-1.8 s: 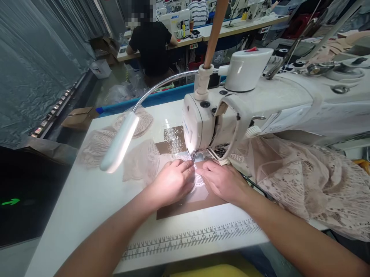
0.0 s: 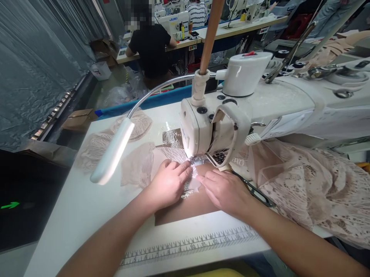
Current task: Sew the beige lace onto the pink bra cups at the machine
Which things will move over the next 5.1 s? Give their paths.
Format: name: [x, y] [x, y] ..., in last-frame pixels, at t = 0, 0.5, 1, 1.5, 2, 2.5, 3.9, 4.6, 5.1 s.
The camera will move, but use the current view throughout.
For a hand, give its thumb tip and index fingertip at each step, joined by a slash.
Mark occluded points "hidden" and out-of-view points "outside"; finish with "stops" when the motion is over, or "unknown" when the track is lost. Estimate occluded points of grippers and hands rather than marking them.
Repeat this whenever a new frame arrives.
pink bra cup with beige lace: [175, 165] [170, 160] [167, 155] [154, 160] [190, 208] [183, 210] [187, 228] [188, 232] [187, 236]
black thread snips: [256, 192] [256, 192] [256, 192] [250, 193] [243, 194] [237, 194] hidden [207, 195] [203, 197]
left hand: [183, 179]/[193, 169] [179, 176]/[190, 167] [177, 171]/[184, 161] [171, 168]/[175, 165] [188, 213]/[193, 191] [180, 185]/[175, 184] [193, 198]/[192, 194] [194, 202]/[193, 199] [197, 208]/[191, 207]
right hand: [209, 182]/[199, 180] [207, 179]/[195, 172] [207, 177]/[194, 169] [221, 184]/[214, 178] [250, 184]/[236, 173] [242, 202]/[229, 191] [197, 188]/[208, 200] [199, 198]/[194, 192] [195, 201]/[193, 197]

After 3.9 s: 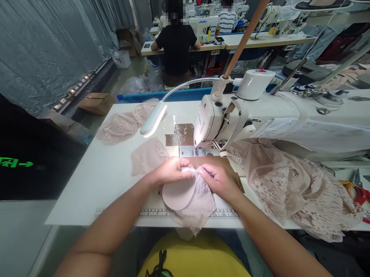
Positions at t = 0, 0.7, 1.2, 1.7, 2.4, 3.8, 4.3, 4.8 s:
black thread snips: hidden [206, 175] [203, 176] [199, 177] hidden [197, 172] hidden hidden
left hand: [195, 175]/[193, 174] [196, 178]/[194, 178] [197, 181]/[192, 183] [195, 181]/[196, 180] [191, 175]/[189, 175] [192, 179]/[181, 179] [191, 174]/[188, 175] [191, 175]/[189, 179]
right hand: [200, 168]/[207, 180] [200, 176]/[196, 173] [196, 177]/[194, 176] [193, 179]/[190, 169] [197, 174]/[195, 173] [191, 174]/[189, 174] [194, 169]/[192, 168] [193, 172]/[192, 173]

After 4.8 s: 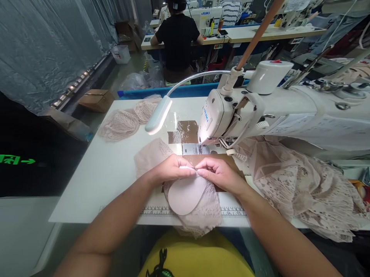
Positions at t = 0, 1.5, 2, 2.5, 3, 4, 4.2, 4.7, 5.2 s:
pink bra cup with beige lace: [192, 198] [190, 203] [190, 202] [219, 190] [220, 192] [225, 198] stops
pink bra cup with beige lace: [151, 157] [151, 157] [151, 157] [160, 167] [162, 182] [173, 197] [176, 195] [176, 196] [168, 190]
black thread snips: hidden [203, 175] [207, 173] [211, 183] hidden hidden [202, 169] stops
left hand: [196, 173]/[193, 177] [192, 175]/[193, 178] [179, 167]/[180, 164] [150, 175]/[158, 175] [176, 159]/[173, 164] [194, 172]/[197, 172] [194, 173]/[195, 175] [195, 174]/[194, 177] [175, 170]/[174, 168]
right hand: [198, 170]/[196, 171] [197, 177]/[192, 174] [196, 174]/[194, 165] [220, 181]/[215, 184] unknown

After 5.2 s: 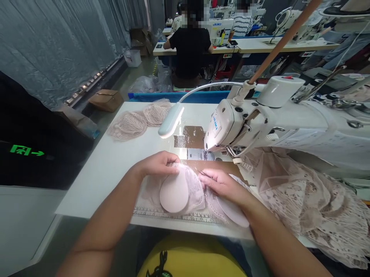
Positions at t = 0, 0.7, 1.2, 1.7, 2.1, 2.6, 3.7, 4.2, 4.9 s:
pink bra cup with beige lace: [231, 208] [231, 208] [231, 208] [231, 208] [231, 208] [231, 208] [231, 208] [235, 203] [138, 166]
pink bra cup with beige lace: [175, 192] [182, 198] [184, 201] [183, 200] [182, 197] [183, 198] [187, 197] [186, 195] [156, 159]
black thread snips: [206, 175] [211, 174] [208, 173] [209, 174] [210, 175] hidden hidden [242, 177] [176, 148]
left hand: [180, 173]/[179, 171] [198, 179]/[191, 179] [199, 181]/[191, 181] [199, 180]/[199, 179] [198, 176]/[195, 176] [199, 177]/[193, 179] [184, 181]/[191, 170] [183, 181]/[187, 177] [137, 149]/[141, 149]
right hand: [200, 178]/[203, 186] [201, 173]/[200, 176] [204, 172]/[202, 176] [207, 165]/[206, 165] [203, 176]/[200, 174] [200, 174]/[199, 176] [202, 175]/[200, 173] [228, 177]/[228, 169] [169, 148]/[168, 154]

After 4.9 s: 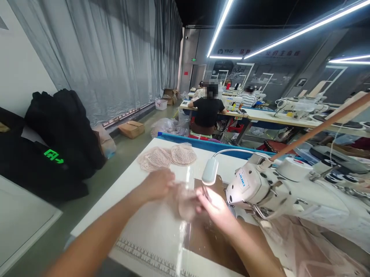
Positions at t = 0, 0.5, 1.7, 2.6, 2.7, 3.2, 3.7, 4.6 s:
pink bra cup with beige lace: [180, 199] [158, 157] stops
black thread snips: [205, 193] hidden outside outside outside [209, 255] hidden hidden
lace-covered cup with mesh lining: hidden hidden outside outside [195, 260] outside outside outside
pale pink mesh cup piece: hidden hidden hidden hidden hidden [189, 220] [190, 225] [196, 230]
left hand: [168, 184]/[171, 185] [164, 173]/[164, 163] outside/[342, 264] outside [185, 231]/[190, 219] [203, 266]/[203, 260] outside/[203, 274] outside
right hand: [199, 192]/[196, 198] [201, 193]/[191, 185] outside outside outside/[320, 269] [212, 263]/[197, 246] [207, 263]/outside [214, 271]/outside

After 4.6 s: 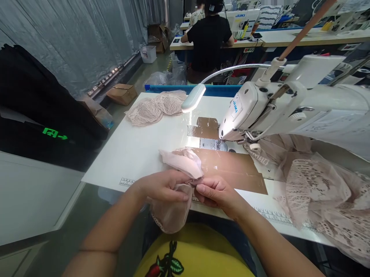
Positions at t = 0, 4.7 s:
lace-covered cup with mesh lining: [173, 200] [232, 189]
pale pink mesh cup piece: [183, 162] [163, 147]
left hand: [192, 199]/[202, 197] [242, 174]/[219, 177]
right hand: [197, 185]/[204, 202] [244, 207]/[235, 174]

